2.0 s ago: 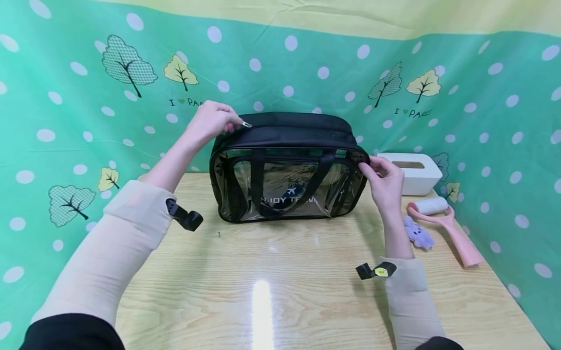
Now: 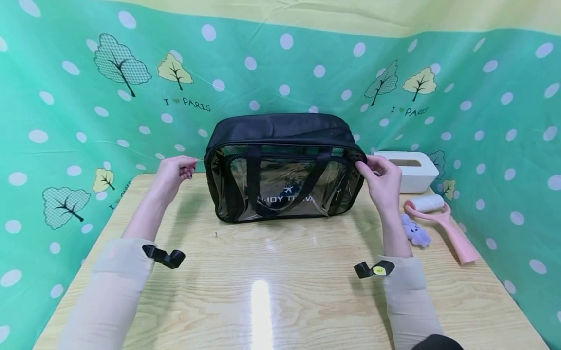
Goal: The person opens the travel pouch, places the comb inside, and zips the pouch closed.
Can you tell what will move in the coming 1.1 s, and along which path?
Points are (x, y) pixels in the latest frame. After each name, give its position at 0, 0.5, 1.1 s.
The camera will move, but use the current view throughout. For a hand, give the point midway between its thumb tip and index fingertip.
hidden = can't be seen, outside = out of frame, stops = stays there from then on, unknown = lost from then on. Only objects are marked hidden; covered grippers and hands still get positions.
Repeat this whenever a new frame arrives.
left hand: (191, 161) (195, 172) (201, 176)

